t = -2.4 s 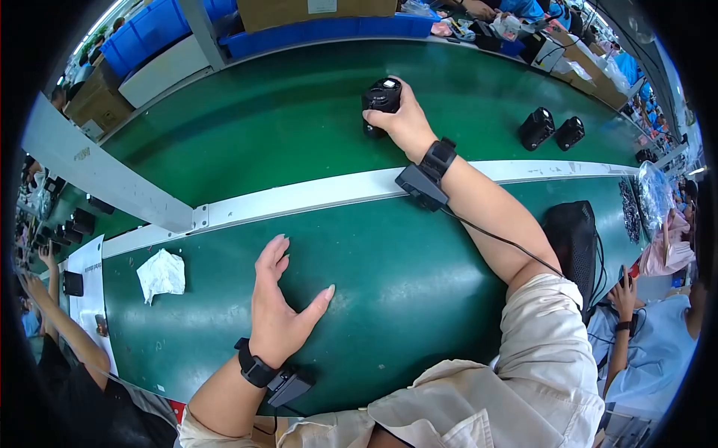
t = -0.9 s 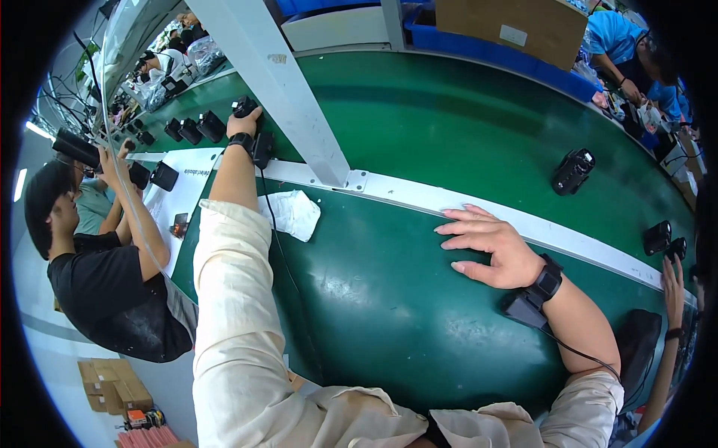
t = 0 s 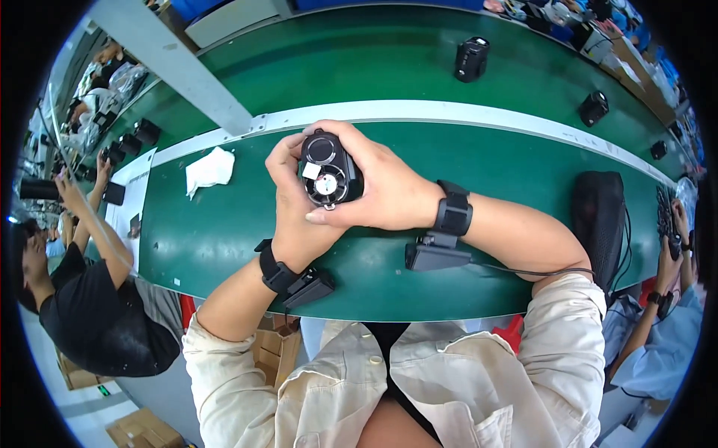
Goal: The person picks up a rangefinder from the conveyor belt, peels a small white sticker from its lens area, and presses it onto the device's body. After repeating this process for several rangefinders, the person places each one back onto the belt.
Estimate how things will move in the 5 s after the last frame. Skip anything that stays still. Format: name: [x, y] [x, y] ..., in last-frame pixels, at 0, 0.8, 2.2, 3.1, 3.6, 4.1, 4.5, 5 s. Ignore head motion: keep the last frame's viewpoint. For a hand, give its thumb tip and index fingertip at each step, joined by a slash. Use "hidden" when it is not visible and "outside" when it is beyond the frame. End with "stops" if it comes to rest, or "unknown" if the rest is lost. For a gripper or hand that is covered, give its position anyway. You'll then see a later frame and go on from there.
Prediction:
black rangefinder: [329, 170] [321, 158] [336, 175] [338, 174] [337, 174] [348, 179] [351, 184] [339, 182]
left hand: [359, 190]/[304, 140] [359, 195]/[330, 148] [359, 202]/[334, 156] [369, 215]/[333, 178] [377, 228]/[332, 177] [370, 230]/[351, 169] [368, 229]/[354, 168] [370, 231]/[347, 170]
right hand: [319, 226]/[307, 124] [355, 199]/[346, 158] [357, 158]/[349, 140] [352, 153]/[329, 162] [346, 167]/[323, 167] [365, 175]/[353, 161] [381, 192]/[357, 166] [371, 211]/[359, 186]

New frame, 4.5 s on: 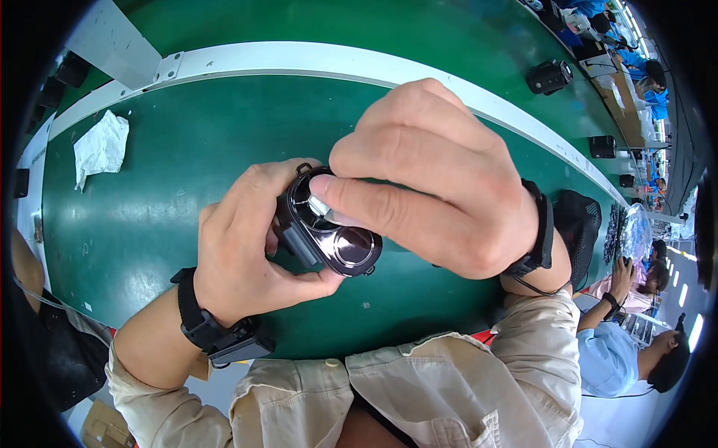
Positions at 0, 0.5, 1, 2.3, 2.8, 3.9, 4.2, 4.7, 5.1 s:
black rangefinder: [328, 224] [298, 215] [327, 253] [340, 169] [444, 30] [487, 99] stops
black rangefinder: [71, 69] [71, 69] [71, 69] [71, 69] [95, 39] [206, 426] outside [275, 410] [253, 384]
left hand: [328, 251]/[320, 167] [329, 252]/[305, 164] [344, 267]/[319, 187] [325, 220]/[289, 125] [111, 34]/[85, 51] [242, 301]/[149, 289] [312, 321]/[210, 303] [317, 314]/[257, 275] [316, 308]/[248, 290]
right hand: [366, 221]/[337, 179] [347, 248]/[334, 213] [353, 208]/[340, 199] [329, 124]/[290, 91] [478, 5]/[458, 9] [267, 221]/[243, 143] [295, 372]/[222, 325] [322, 341]/[272, 332] [301, 328]/[290, 326]

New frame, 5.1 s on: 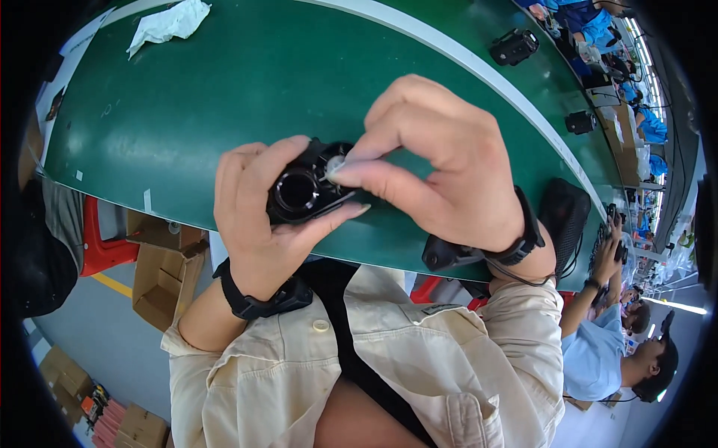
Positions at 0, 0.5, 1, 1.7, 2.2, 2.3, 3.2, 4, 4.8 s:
black rangefinder: [312, 183] [287, 186] [287, 201] [287, 204] [290, 202] [289, 204] [285, 209] [287, 208] [278, 208]
left hand: [348, 204]/[303, 141] [334, 193]/[283, 149] [338, 207]/[285, 135] [329, 196]/[282, 157] [335, 195]/[280, 157] [335, 196]/[280, 158] [322, 185]/[283, 163] [329, 195]/[287, 164] [340, 203]/[275, 154]
right hand: [352, 184]/[350, 167] [340, 161]/[354, 164] [332, 163]/[348, 159] [350, 191]/[333, 159] [358, 184]/[337, 156] [353, 186]/[338, 160] [360, 196]/[346, 170] [349, 196]/[344, 169] [354, 173]/[339, 140]

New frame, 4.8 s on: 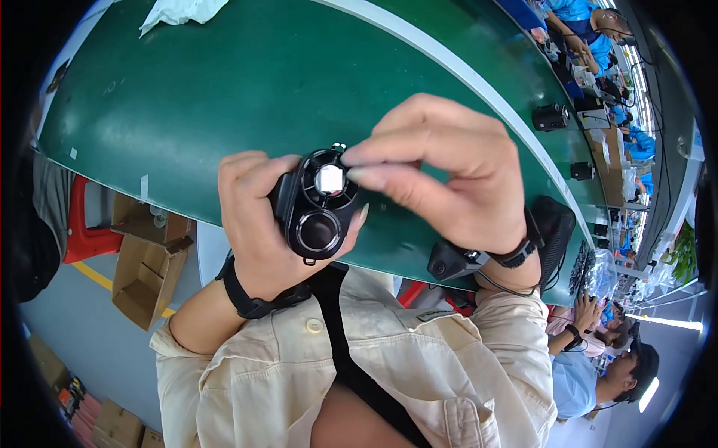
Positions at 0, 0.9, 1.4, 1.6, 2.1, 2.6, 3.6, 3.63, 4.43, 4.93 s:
black rangefinder: [319, 204] [315, 199] [311, 210] [319, 219] [321, 226] [314, 234] [312, 223] [312, 222] [484, 35] [519, 63]
left hand: [349, 205]/[298, 151] [344, 200]/[296, 155] [371, 251]/[288, 173] [332, 220]/[292, 138] [329, 201]/[322, 159] [340, 225]/[334, 169] [320, 206]/[321, 156] [319, 204]/[321, 154] [229, 132]/[249, 100] [225, 128]/[243, 101]
right hand: [375, 178]/[366, 144] [364, 194]/[361, 171] [358, 168]/[278, 148] [364, 183]/[285, 137] [354, 236]/[279, 142] [331, 282]/[294, 160] [338, 280]/[279, 161] [337, 278]/[279, 159] [466, 24]/[486, 20] outside

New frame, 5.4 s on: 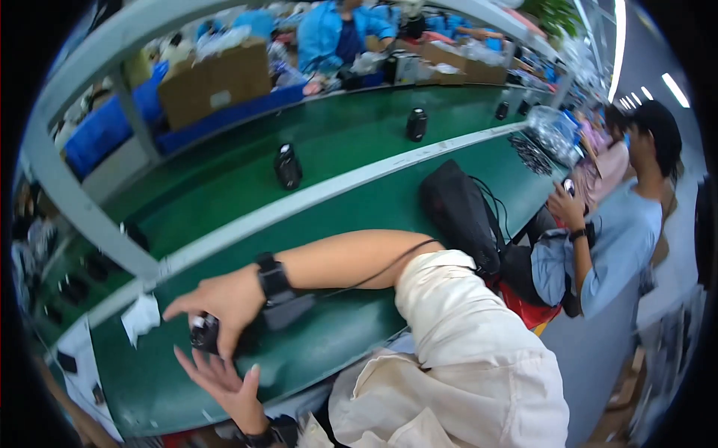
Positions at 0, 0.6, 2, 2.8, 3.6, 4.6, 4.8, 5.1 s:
black rangefinder: [206, 333] [253, 359] [251, 358] [258, 362] [260, 366] [261, 359] stops
left hand: [241, 361]/[183, 345] [293, 361]/[240, 335] [283, 348]/[229, 353] [284, 353]/[227, 355] [283, 361]/[225, 350] [280, 343]/[230, 341] [281, 345]/[225, 343] [284, 348]/[226, 345]
right hand: [226, 349]/[169, 308] [261, 343]/[243, 340] [237, 331]/[232, 330] [235, 341]/[220, 352] [234, 356]/[222, 355] [249, 365]/[219, 347] stops

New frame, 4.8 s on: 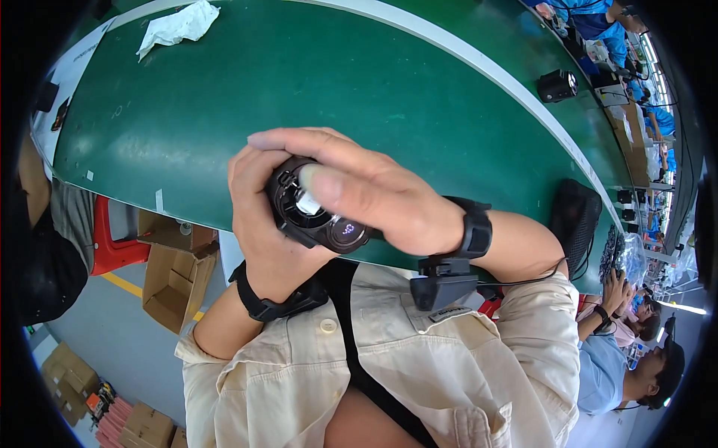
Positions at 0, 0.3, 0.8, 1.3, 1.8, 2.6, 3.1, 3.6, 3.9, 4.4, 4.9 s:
black rangefinder: [315, 206] [312, 205] [314, 207] [317, 195] [490, 18] [523, 39] stops
black rangefinder: outside outside outside outside outside [355, 16] [372, 207] [345, 187] [363, 169] [354, 176] [362, 163]
left hand: [351, 201]/[286, 148] [352, 208]/[281, 150] [367, 232]/[297, 144] [367, 231]/[300, 137] [361, 235]/[289, 116] [352, 211]/[238, 106] [366, 229]/[317, 112] [354, 194]/[315, 126] [366, 186]/[323, 117] [368, 187]/[320, 120] [372, 190]/[326, 125]
right hand: [305, 202]/[268, 142] [304, 208]/[265, 146] [315, 203]/[269, 161] [310, 186]/[274, 156] [505, 1]/outside [363, 52]/[339, 7] [382, 208]/[363, 177] [365, 155]/[373, 143] [381, 144]/[391, 133] [369, 134]/[360, 94] [371, 157]/[340, 122]

